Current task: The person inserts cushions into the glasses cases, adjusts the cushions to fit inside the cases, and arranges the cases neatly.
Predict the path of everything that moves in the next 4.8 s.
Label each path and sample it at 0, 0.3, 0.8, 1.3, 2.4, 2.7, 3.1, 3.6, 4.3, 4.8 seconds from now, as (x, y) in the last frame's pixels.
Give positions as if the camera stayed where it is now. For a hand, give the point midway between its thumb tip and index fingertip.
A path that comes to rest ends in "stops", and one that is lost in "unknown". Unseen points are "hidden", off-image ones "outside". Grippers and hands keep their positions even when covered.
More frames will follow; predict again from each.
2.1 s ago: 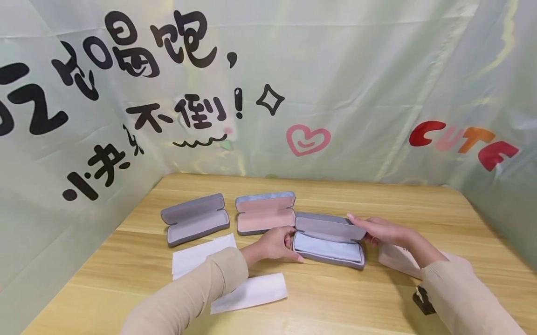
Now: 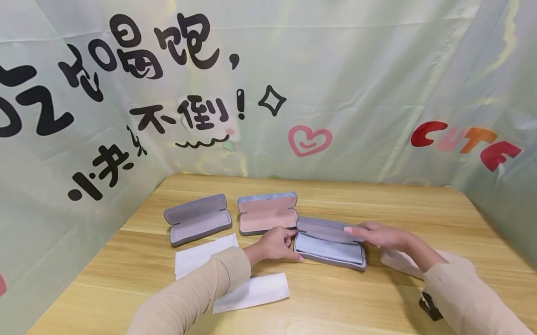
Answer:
right hand: (354, 234) (355, 236) (354, 240) (354, 241) (353, 244) (352, 246) (352, 249) (352, 249) (353, 250) (358, 249)

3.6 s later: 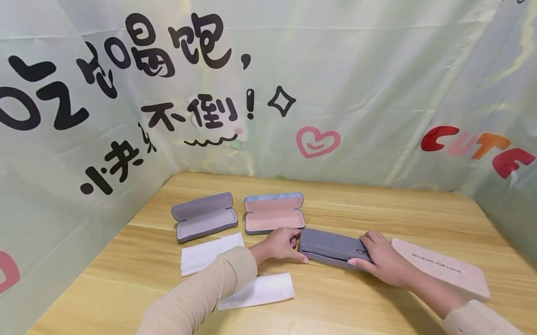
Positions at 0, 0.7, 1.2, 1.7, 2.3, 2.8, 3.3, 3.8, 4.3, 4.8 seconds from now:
left hand: (312, 254) (314, 252) (318, 247) (308, 243) (276, 242) (259, 253) (250, 272) (239, 279) (235, 287) (232, 290)
right hand: (359, 252) (359, 253) (365, 252) (364, 250) (349, 247) (330, 257) (313, 273) (295, 278) (289, 283) (290, 285)

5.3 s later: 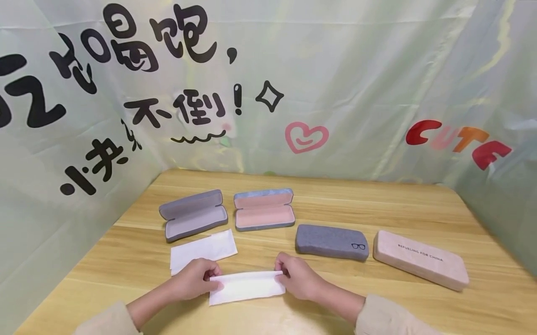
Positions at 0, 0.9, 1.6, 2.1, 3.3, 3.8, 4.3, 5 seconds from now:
folded white cloth cushion: (247, 287) (255, 264) (260, 234) (263, 220) (264, 209) (263, 212) (264, 214) (264, 217)
left hand: (224, 287) (233, 261) (237, 237) (240, 224) (244, 211) (244, 213) (245, 216) (243, 217)
right hand: (280, 276) (288, 260) (293, 229) (296, 217) (297, 208) stops

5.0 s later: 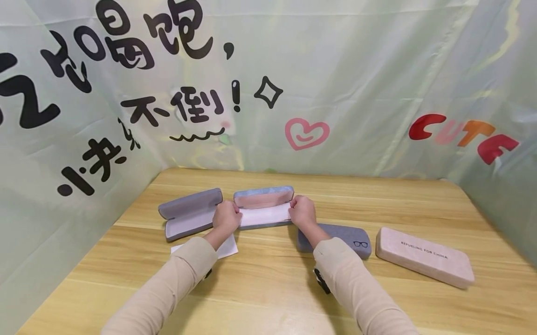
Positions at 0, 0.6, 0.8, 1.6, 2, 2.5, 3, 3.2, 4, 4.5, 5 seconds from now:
left hand: (243, 216) (245, 213) (246, 216) (248, 221) (249, 223) (250, 226) (250, 219) stops
right hand: (296, 209) (298, 200) (298, 201) (305, 197) (297, 194) (295, 190) (293, 192) (292, 192) (291, 194) (290, 197) (291, 201)

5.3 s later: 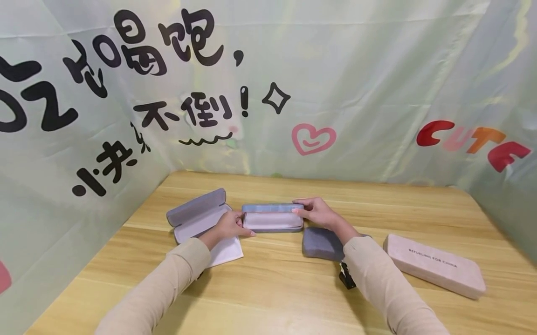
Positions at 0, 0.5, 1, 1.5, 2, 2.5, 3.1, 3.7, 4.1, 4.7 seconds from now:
left hand: (255, 228) (255, 227) (253, 222) (253, 221) (254, 221) (252, 216) (240, 218) (225, 228) (209, 234) (187, 244)
right hand: (297, 207) (297, 213) (297, 212) (297, 215) (297, 217) (297, 215) (291, 210) (274, 221) (262, 229) (248, 240)

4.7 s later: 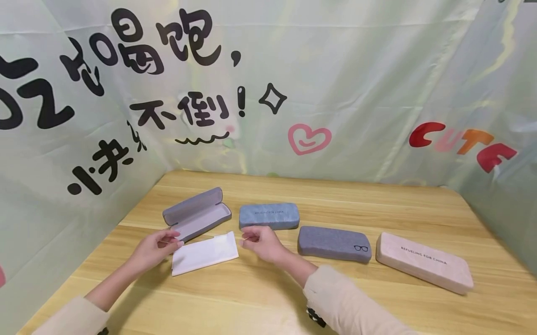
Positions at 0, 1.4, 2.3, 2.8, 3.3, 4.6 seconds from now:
folded white cloth cushion: (205, 253) (204, 254) (204, 257) (206, 249) (207, 243) (194, 228)
left hand: (184, 242) (183, 250) (184, 252) (187, 247) (184, 245) (173, 230)
right hand: (245, 239) (240, 246) (235, 260) (241, 246) (239, 240) (225, 229)

